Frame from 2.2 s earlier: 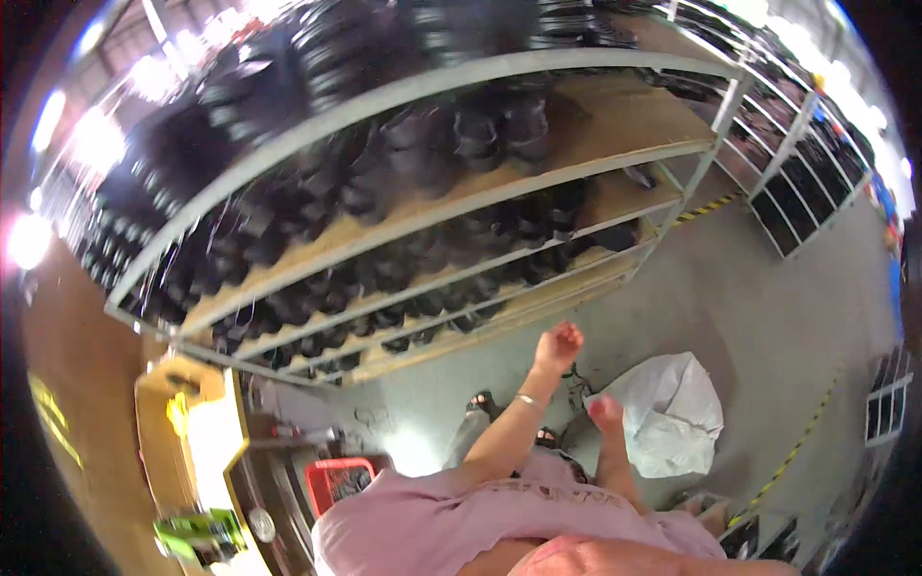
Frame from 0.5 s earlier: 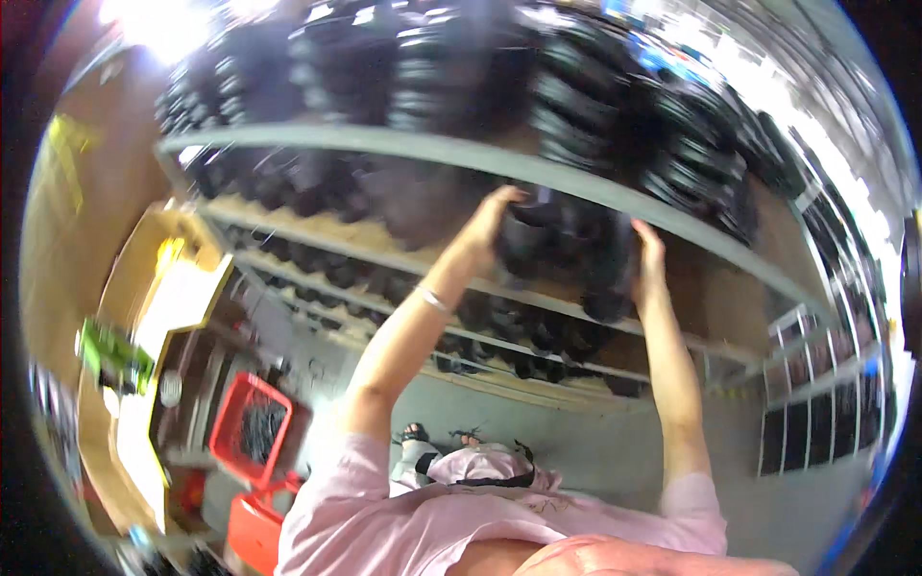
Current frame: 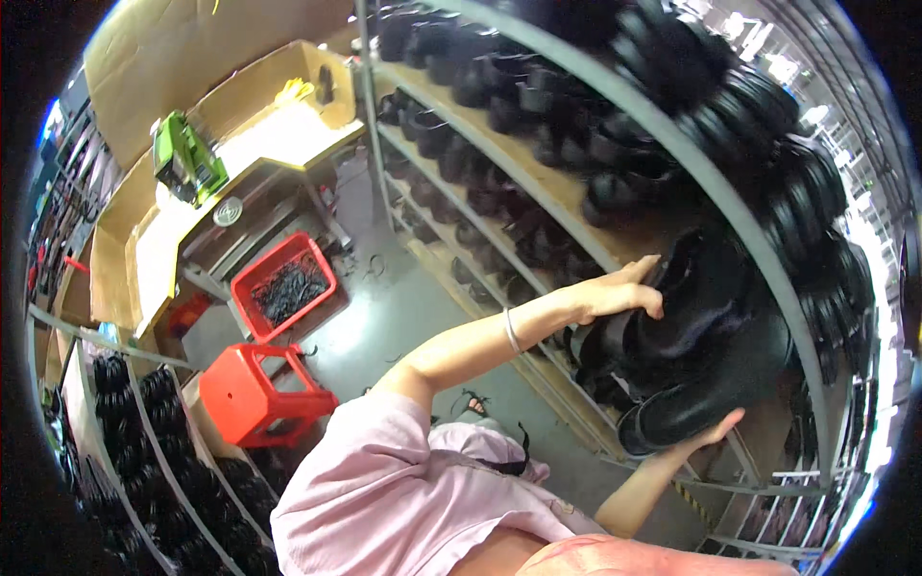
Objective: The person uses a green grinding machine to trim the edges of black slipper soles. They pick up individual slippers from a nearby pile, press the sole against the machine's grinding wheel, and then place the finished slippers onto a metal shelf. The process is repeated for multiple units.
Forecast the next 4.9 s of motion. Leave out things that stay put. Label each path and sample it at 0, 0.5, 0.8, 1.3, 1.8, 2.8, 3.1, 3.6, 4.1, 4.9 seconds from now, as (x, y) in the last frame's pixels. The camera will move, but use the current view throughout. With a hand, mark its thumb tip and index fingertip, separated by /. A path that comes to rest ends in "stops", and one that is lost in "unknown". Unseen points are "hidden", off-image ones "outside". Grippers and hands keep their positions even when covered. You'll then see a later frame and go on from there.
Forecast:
bunch of black slipper soles: (689, 338) (326, 255) (225, 273) (174, 281) (168, 194) hidden hidden hidden hidden hidden
bunch of black slipper soles: (612, 161) (612, 161) (612, 161) (612, 161) (612, 161) (612, 161) (612, 161) (585, 179) (592, 202) (578, 203)
left hand: (658, 315)/(661, 264) (276, 313)/(275, 242) (214, 321)/(212, 295) (181, 331)/(176, 326) (162, 222)/(168, 233) (270, 259)/(270, 258) (410, 149)/(425, 149) (549, 77)/(567, 99) (567, 92)/(581, 122) (552, 109)/(571, 111)
right hand: (743, 416)/(731, 368) (441, 337)/(406, 298) (286, 273)/(271, 290) (199, 262)/(197, 285) (199, 204)/(206, 211) (425, 241)/(443, 238) (671, 225)/(687, 248) (692, 200)/(687, 207) (682, 202)/(674, 205) (676, 219)/(656, 203)

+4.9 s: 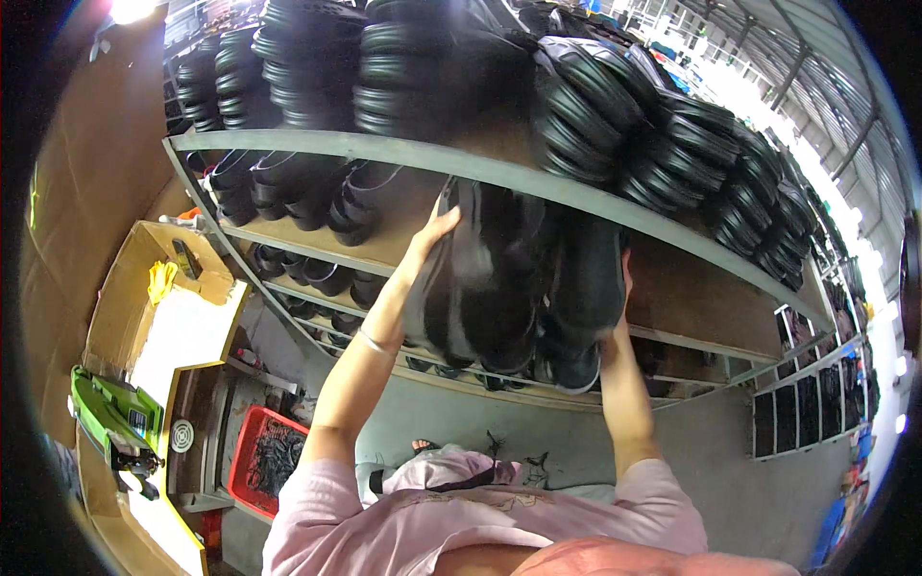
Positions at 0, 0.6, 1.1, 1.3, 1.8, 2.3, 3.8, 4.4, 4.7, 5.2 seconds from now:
bunch of black slipper soles: (519, 281) (296, 400) (200, 570) (166, 567) (144, 534) hidden hidden (154, 563) stops
bunch of black slipper soles: (295, 192) (295, 192) (295, 192) (295, 192) (295, 192) (295, 192) (317, 208) (315, 212) (281, 242) (255, 326)
left hand: (458, 213)/(467, 193) (227, 459)/(231, 419) outside outside (181, 568)/outside (208, 519)/(202, 518) (245, 160)/(271, 160) (260, 195)/(266, 171) (239, 238)/(239, 207) (222, 363)/(226, 341)
right hand: (624, 251)/(586, 232) (388, 398)/(361, 376) (191, 547)/(194, 540) (138, 536)/(147, 535) (234, 530)/(242, 519) (275, 393)/(277, 376) (406, 161)/(388, 165) (405, 171)/(382, 168) (389, 242)/(361, 223) (371, 334)/(342, 319)

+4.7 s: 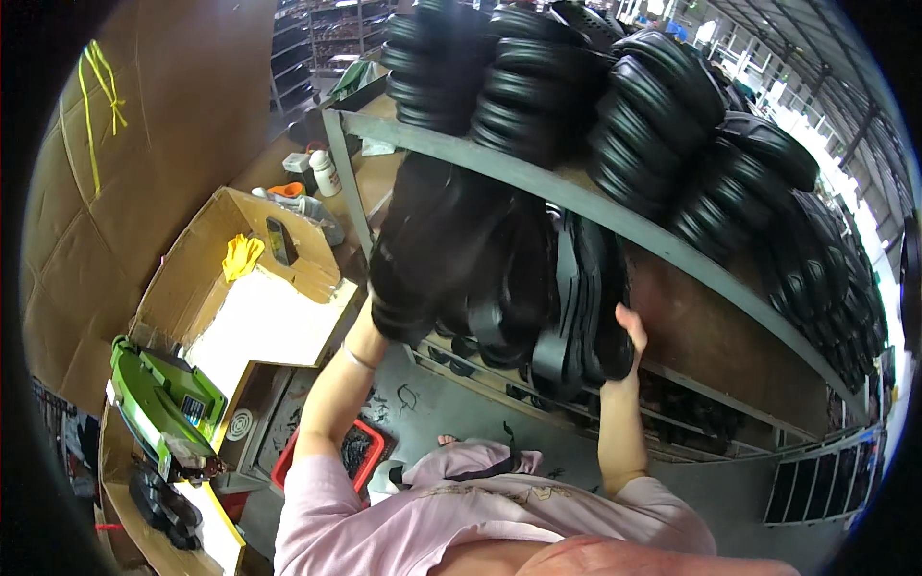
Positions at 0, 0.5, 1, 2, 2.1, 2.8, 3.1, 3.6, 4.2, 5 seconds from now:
bunch of black slipper soles: (500, 274) (423, 348) (340, 536) (160, 498) stops
red plastic stool: (230, 504) (230, 504) (230, 504) outside outside (352, 557) (388, 528) (392, 513) (370, 494) (368, 497)
left hand: (447, 255)/(445, 217) (378, 377)/(377, 350) (331, 564)/(338, 550) (347, 575)/outside outside (380, 551)/(381, 557) (399, 521)/(394, 522) (388, 535)/(390, 537) (377, 564)/(371, 560) (324, 510)/(323, 510)
right hand: (625, 310)/(594, 281) (572, 382)/(531, 357) (380, 513)/(363, 496) (378, 510)/(376, 492) (402, 500)/(400, 485) (474, 463)/(478, 457) (498, 479)/(499, 472) (456, 480)/(457, 473) (376, 506)/(396, 502) (350, 505)/(354, 499)

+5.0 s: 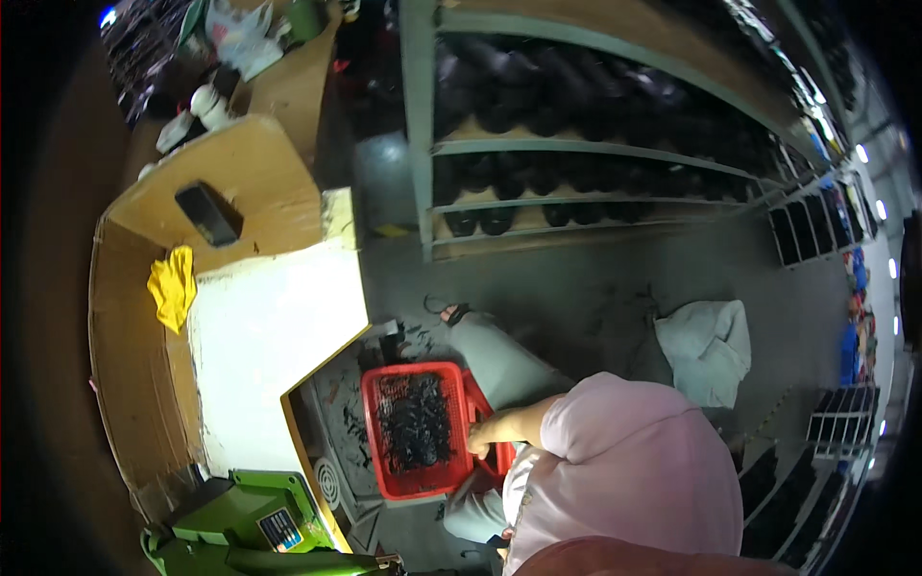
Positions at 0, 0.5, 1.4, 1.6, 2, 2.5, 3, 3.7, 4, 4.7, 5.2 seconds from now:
red plastic stool: (490, 439) (485, 437) (544, 363) (543, 368) (552, 366) (531, 413) (490, 490) (498, 467) (489, 484) stops
single black slipper sole: hidden hidden hidden hidden hidden hidden hidden outside outside (430, 483) (438, 486)
left hand: (483, 489)/(480, 490) (469, 508)/(467, 511) (385, 553)/(374, 561) (408, 570)/outside (404, 558)/(395, 571) (419, 566)/outside (438, 548)/(438, 564) outside outside (435, 513)/(405, 517) (434, 514)/(411, 517)
right hand: (481, 461)/(477, 452) (489, 447)/(477, 439) (441, 426)/(431, 428) (442, 446)/(440, 444) (449, 431)/(448, 428) (502, 458)/(503, 451) (494, 468)/(495, 459) (489, 429)/(487, 425) (461, 419)/(462, 422) (464, 450)/(447, 450) (490, 453)/(472, 454)

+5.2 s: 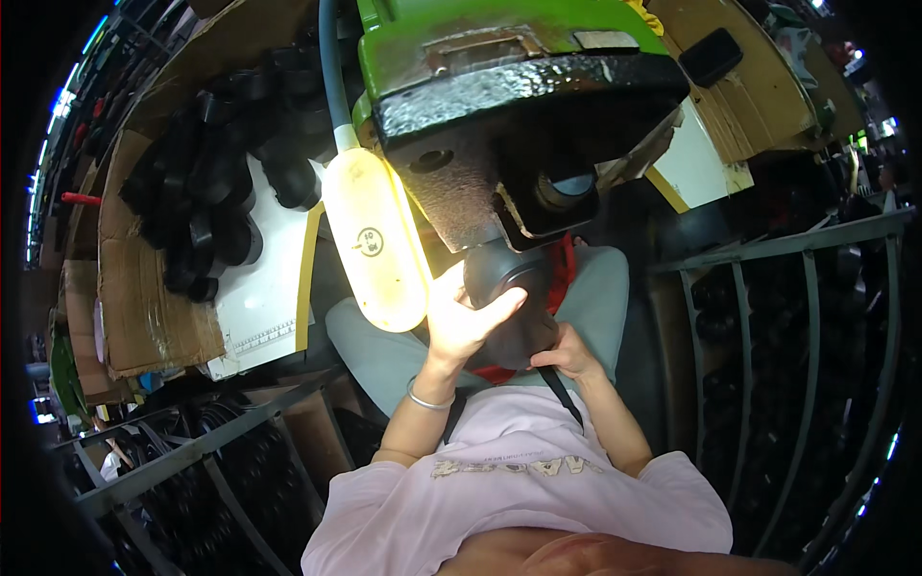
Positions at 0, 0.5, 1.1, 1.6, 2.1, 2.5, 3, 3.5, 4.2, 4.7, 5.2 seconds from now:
single black slipper sole: (511, 302) (573, 259) (541, 243) (573, 230) (531, 254) (479, 276) (484, 267) (438, 304) (464, 277) (477, 273) (530, 285)
left hand: (523, 296)/(507, 263) (533, 292)/(510, 258) (462, 301)/(449, 268) (488, 263)/(487, 268) (428, 289)/(424, 257) (362, 318)/(359, 276) (401, 313)/(364, 270) (339, 340)/(336, 308) (488, 274)/(466, 265) (483, 280)/(467, 277) (505, 281)/(492, 258)
right hand: (532, 364)/(523, 342) (647, 252)/(652, 223) (624, 199)/(640, 158) (656, 185)/(667, 155) (615, 206)/(626, 173) (561, 242)/(581, 204) (572, 236)/(589, 200) (502, 264)/(523, 219) (514, 265)/(530, 223) (490, 279)/(503, 248) (569, 333)/(558, 308)

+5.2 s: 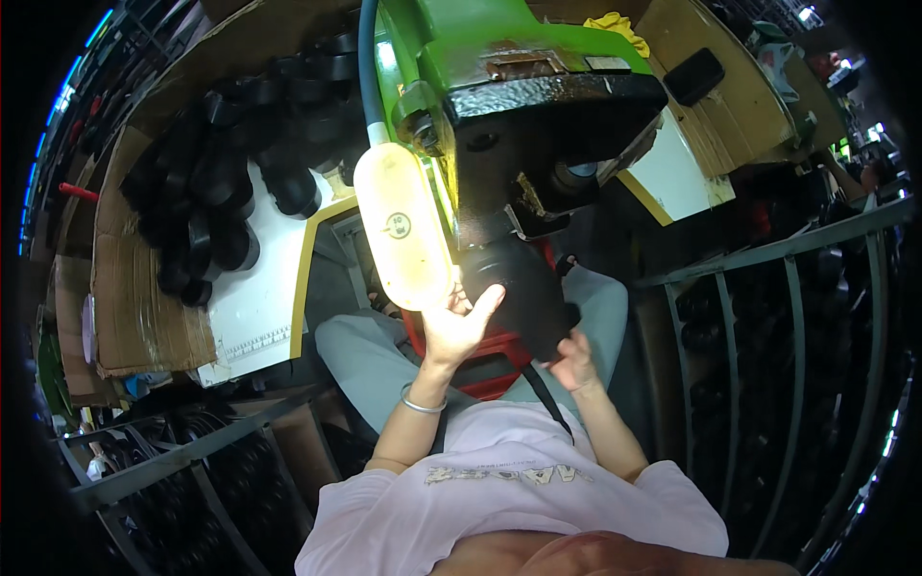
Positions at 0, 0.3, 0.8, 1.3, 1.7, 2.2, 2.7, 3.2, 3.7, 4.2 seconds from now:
single black slipper sole: (521, 295) (545, 274) (526, 264) (491, 269) (505, 262) (457, 291) (520, 252) (473, 277) (481, 284) (474, 270)
left hand: (499, 289)/(487, 266) (498, 285)/(481, 263) (458, 293)/(440, 269) (434, 302)/(411, 279) (471, 285)/(445, 264) (408, 318)/(382, 315) (493, 273)/(463, 266) (416, 299)/(407, 289) (434, 287)/(425, 281) (461, 301)/(430, 275)
right hand: (559, 343)/(547, 319) (616, 282)/(618, 260) (604, 248)/(618, 210) (557, 263)/(579, 212) (560, 260)/(593, 207) (487, 296)/(531, 239) (580, 242)/(614, 201) (514, 288)/(557, 236) (518, 307)/(562, 249) (504, 288)/(537, 237)

